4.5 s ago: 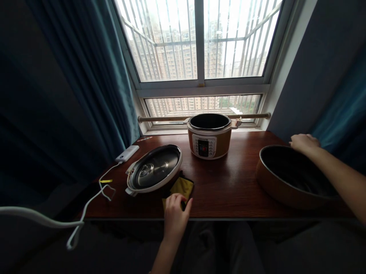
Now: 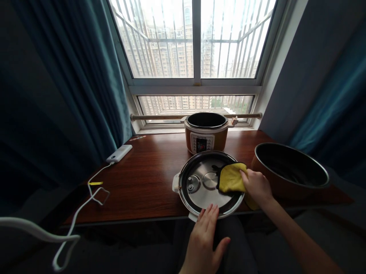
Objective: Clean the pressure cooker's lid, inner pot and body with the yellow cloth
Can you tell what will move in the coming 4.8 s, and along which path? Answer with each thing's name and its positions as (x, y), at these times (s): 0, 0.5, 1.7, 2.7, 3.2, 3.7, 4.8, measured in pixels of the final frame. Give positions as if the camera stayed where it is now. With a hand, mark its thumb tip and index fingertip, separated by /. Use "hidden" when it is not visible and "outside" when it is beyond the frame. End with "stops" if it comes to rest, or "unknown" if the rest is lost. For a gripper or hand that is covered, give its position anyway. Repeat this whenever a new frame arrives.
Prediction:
yellow cloth: (233, 179) (233, 197) (196, 210) (186, 180) (195, 163) (226, 162) (210, 165)
left hand: (225, 238)/(219, 208) (221, 242)/(214, 210) (183, 218)/(195, 208) (181, 177)/(179, 172) (194, 159)/(194, 152) (226, 158)/(236, 155) (209, 170)/(216, 167)
right hand: (242, 172)/(245, 178) (226, 208)/(228, 192) (240, 197)/(244, 185) (241, 197)/(245, 183) (241, 195)/(244, 182) (241, 193)/(245, 180) (242, 188)/(243, 177)

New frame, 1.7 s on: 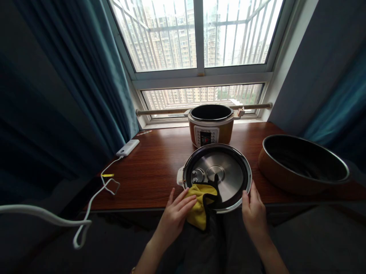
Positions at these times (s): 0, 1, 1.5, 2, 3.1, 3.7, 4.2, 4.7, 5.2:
yellow cloth: (200, 202) (190, 174) (199, 157) (231, 156) (214, 159) (214, 186) (212, 189) (203, 185) (202, 171)
left hand: (187, 209)/(199, 201) (185, 170)/(184, 166) (198, 153)/(198, 146) (231, 152)/(241, 149) (213, 164)/(221, 161) (207, 182)/(212, 176) (200, 202)/(199, 188) (189, 200)/(191, 211) (191, 199)/(193, 210)
right hand: (245, 191)/(250, 179) (246, 191)/(251, 177) (247, 190)/(249, 176) (246, 188)/(250, 174) (248, 182)/(249, 171) (247, 183)/(248, 172) (247, 183)/(252, 171) (206, 194)/(203, 184) (207, 179)/(208, 180)

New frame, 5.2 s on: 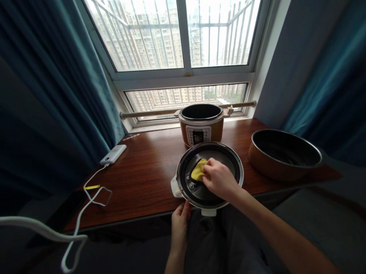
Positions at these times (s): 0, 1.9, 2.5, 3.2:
yellow cloth: (199, 170) (302, 145) (230, 163) (234, 142)
pressure cooker lid: (209, 176) (210, 175) (210, 176) (212, 154)
left hand: (190, 200)/(192, 210) (189, 200)/(192, 210) (189, 200)/(193, 210) (220, 171)/(221, 166)
right hand: (205, 177)/(205, 178) (317, 146)/(321, 138) (232, 168)/(234, 167) (237, 151)/(237, 148)

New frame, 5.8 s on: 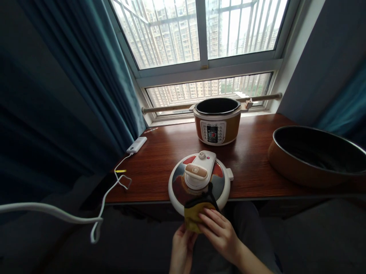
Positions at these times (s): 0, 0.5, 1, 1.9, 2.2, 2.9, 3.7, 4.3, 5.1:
yellow cloth: (198, 212) (152, 225) (183, 191) (178, 185) (185, 159) (176, 195) (215, 190) (217, 160) (193, 168)
left hand: (196, 225)/(192, 219) (142, 235)/(136, 231) (194, 206)/(194, 191) (187, 196)/(189, 183) (187, 166)/(190, 159) (183, 205)/(174, 194) (196, 208)/(200, 203) (193, 223)/(187, 215) (191, 224)/(191, 220)
right hand: (206, 231)/(199, 226) (204, 269)/(199, 256) (208, 273)/(203, 269) (219, 213)/(211, 201) (219, 213)/(211, 202) (220, 213)/(211, 201) (208, 207)/(210, 189) (227, 156)/(226, 156) (200, 155)/(198, 156)

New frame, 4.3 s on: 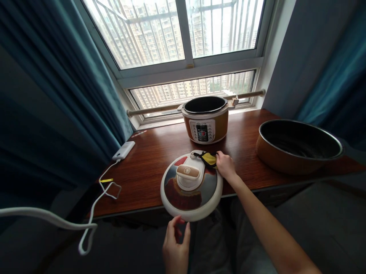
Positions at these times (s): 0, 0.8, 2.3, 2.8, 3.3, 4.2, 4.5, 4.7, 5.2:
yellow cloth: (208, 159) (185, 170) (225, 157) (223, 157) (224, 157) (192, 116) (191, 117) (193, 118) (196, 129)
pressure cooker lid: (191, 183) (191, 183) (191, 184) (161, 177) (155, 178) stops
pressure cooker body: (206, 119) (206, 119) (206, 119) (206, 119) (206, 119) (205, 119) (205, 120) (204, 122) (206, 130)
left hand: (188, 225)/(181, 218) (186, 226)/(186, 222) (196, 173)/(192, 168) (167, 164)/(162, 161) (159, 164)/(155, 161) (159, 164)/(155, 161) (158, 164)/(154, 161) (158, 164)/(153, 155) (158, 165)/(153, 155)
right hand: (218, 154)/(217, 154) (190, 155)/(189, 156) (227, 150)/(224, 152) (226, 150)/(223, 152) (226, 150)/(223, 152) (189, 115)/(196, 110) (189, 119)/(199, 113) (190, 120)/(200, 115) (192, 131)/(204, 125)

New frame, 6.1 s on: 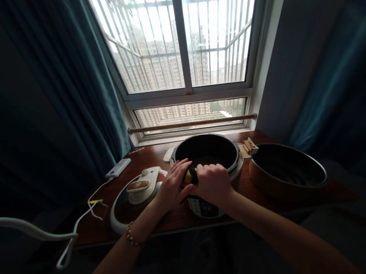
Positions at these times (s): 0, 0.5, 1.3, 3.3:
yellow cloth: (190, 176) (195, 174) hidden (178, 160)
pressure cooker body: (208, 172) (206, 169) (201, 167) (202, 158)
left hand: (193, 185)/(194, 164) (198, 187)/(193, 162) (204, 178)/(202, 178) (210, 169)/(197, 147)

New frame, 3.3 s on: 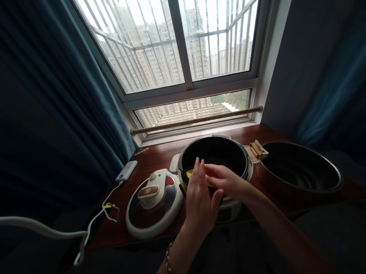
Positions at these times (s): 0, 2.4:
yellow cloth: (188, 176) (218, 188)
left hand: (223, 190)/(208, 164) (219, 182)/(223, 188)
right hand: (205, 177)/(196, 173) (227, 170)/(234, 183)

